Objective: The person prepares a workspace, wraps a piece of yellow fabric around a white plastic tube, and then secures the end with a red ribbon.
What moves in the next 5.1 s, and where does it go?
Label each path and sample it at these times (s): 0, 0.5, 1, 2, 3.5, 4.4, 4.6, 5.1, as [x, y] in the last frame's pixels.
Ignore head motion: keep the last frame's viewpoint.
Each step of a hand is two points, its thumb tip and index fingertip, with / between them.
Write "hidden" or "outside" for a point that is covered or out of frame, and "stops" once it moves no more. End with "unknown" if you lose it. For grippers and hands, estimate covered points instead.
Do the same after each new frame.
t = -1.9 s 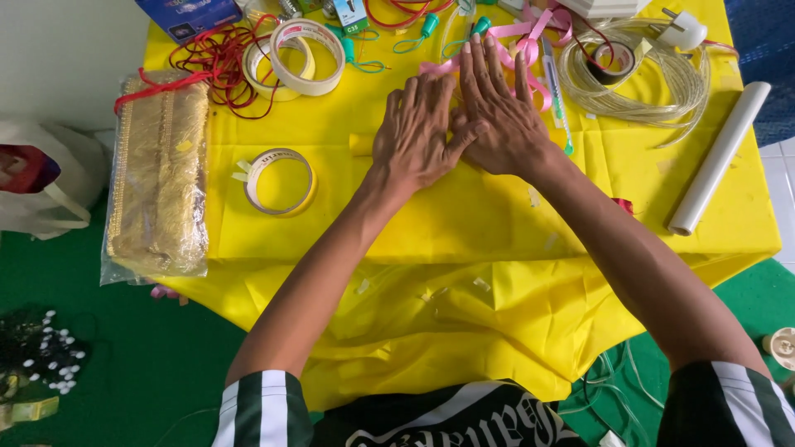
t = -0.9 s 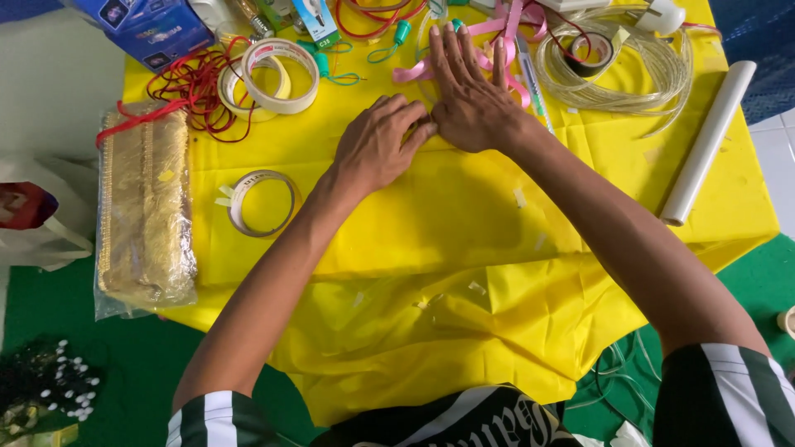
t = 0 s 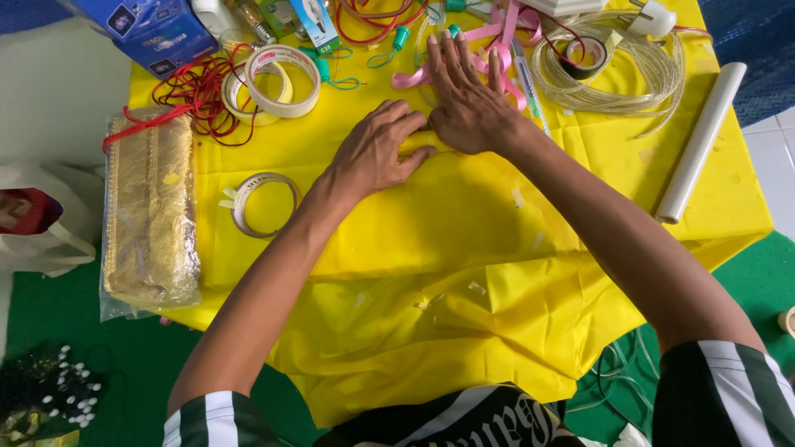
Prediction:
yellow fabric-wrapped tube: [430, 139] [434, 143] [477, 165] [450, 257] [319, 200] [324, 202] [327, 202] [346, 204]
left hand: [431, 150]/[421, 129] [432, 155]/[422, 129] [451, 223]/[429, 189] [458, 286]/[468, 252] [305, 176]/[344, 195] [297, 183]/[340, 208] [295, 181]/[341, 205] [299, 175]/[348, 197]
right hand: [440, 112]/[434, 43] [439, 108]/[435, 33] [556, 187]/[581, 112] [444, 249]/[438, 209] [402, 344]/[417, 277] [423, 337]/[420, 303] [427, 333]/[421, 298] [437, 315]/[430, 287]

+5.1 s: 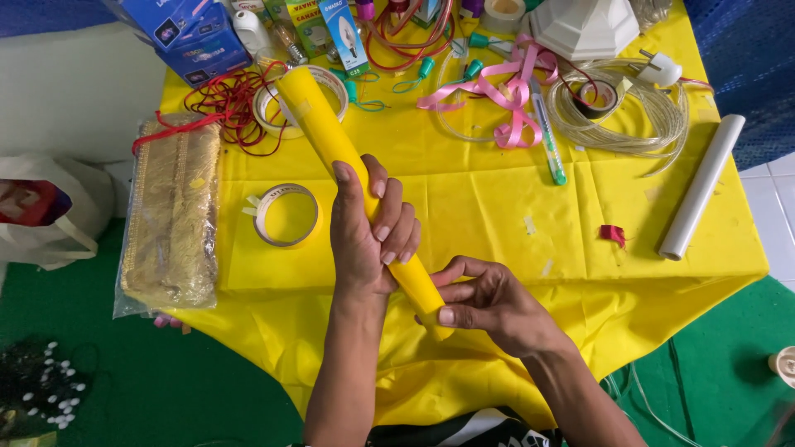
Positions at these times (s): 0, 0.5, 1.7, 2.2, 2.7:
yellow fabric-wrapped tube: [365, 202] [370, 191] [389, 175] [392, 176] [415, 151]
left hand: [329, 170]/[373, 193] [332, 164]/[392, 170] [418, 169]/[420, 179] [427, 158]/[418, 170] [447, 182]/[436, 172]
right hand: [443, 315]/[437, 289] [433, 318]/[413, 283] [425, 302]/[416, 280] [422, 290]/[413, 272] [401, 155]/[411, 110]

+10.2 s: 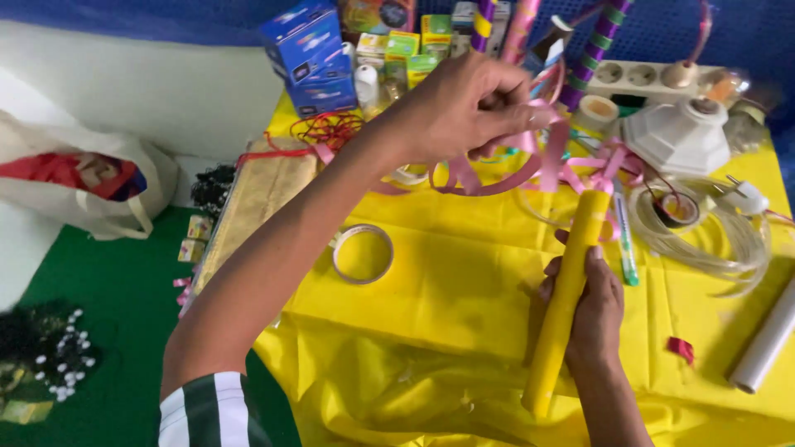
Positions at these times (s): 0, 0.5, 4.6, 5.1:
dusty pink ribbon: [478, 180] [473, 216] [438, 212] [438, 212]
dark red ribbon: hidden hidden [208, 339] [186, 212]
left hand: [549, 121]/[503, 139] [491, 192]/[492, 186] [217, 359]/[212, 371] [208, 229]/[185, 213]

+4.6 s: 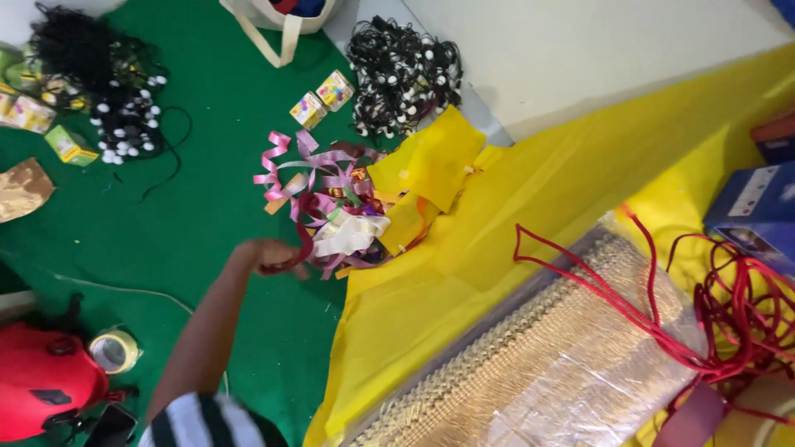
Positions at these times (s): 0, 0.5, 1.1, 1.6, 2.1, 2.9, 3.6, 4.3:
dark red ribbon: [302, 242] [394, 118] hidden outside outside outside outside outside
left hand: [298, 261]/[287, 270] [410, 171]/[393, 121] unknown

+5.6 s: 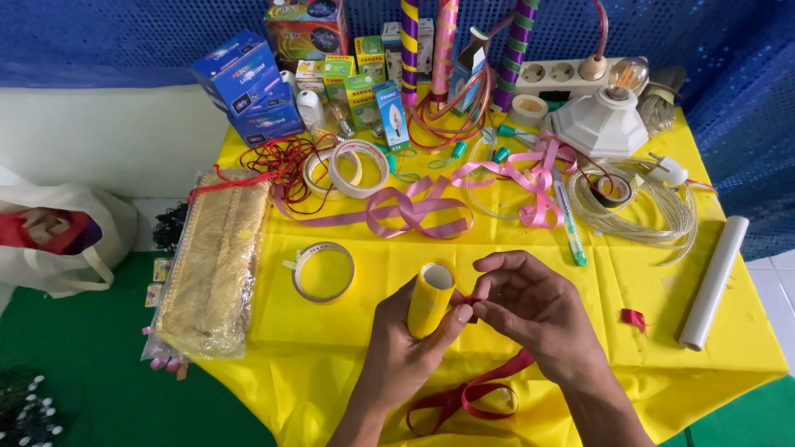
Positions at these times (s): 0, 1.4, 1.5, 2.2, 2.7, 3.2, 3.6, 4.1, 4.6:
yellow fabric-wrapped tube: [426, 308] [422, 294] [422, 297] [425, 296] [424, 300] [438, 312] [433, 319] [419, 320] [406, 319]
dark red ribbon: [503, 370] [502, 370] [502, 370] [500, 370] [512, 363] stops
left hand: [467, 315]/[460, 312] [464, 296]/[460, 288] [463, 295]/[461, 291] [464, 291]/[463, 292] [447, 288]/[450, 275] [473, 299]/[478, 276] [488, 300]/[470, 294] [488, 293]/[459, 293] [493, 293]/[451, 287]
right hand: [480, 315]/[478, 269] [476, 293]/[470, 285] [479, 292]/[477, 287] [482, 284]/[474, 289] [509, 286]/[505, 276] [509, 289]/[516, 255] [504, 290]/[510, 278] [506, 293]/[511, 286] [513, 288]/[514, 283]

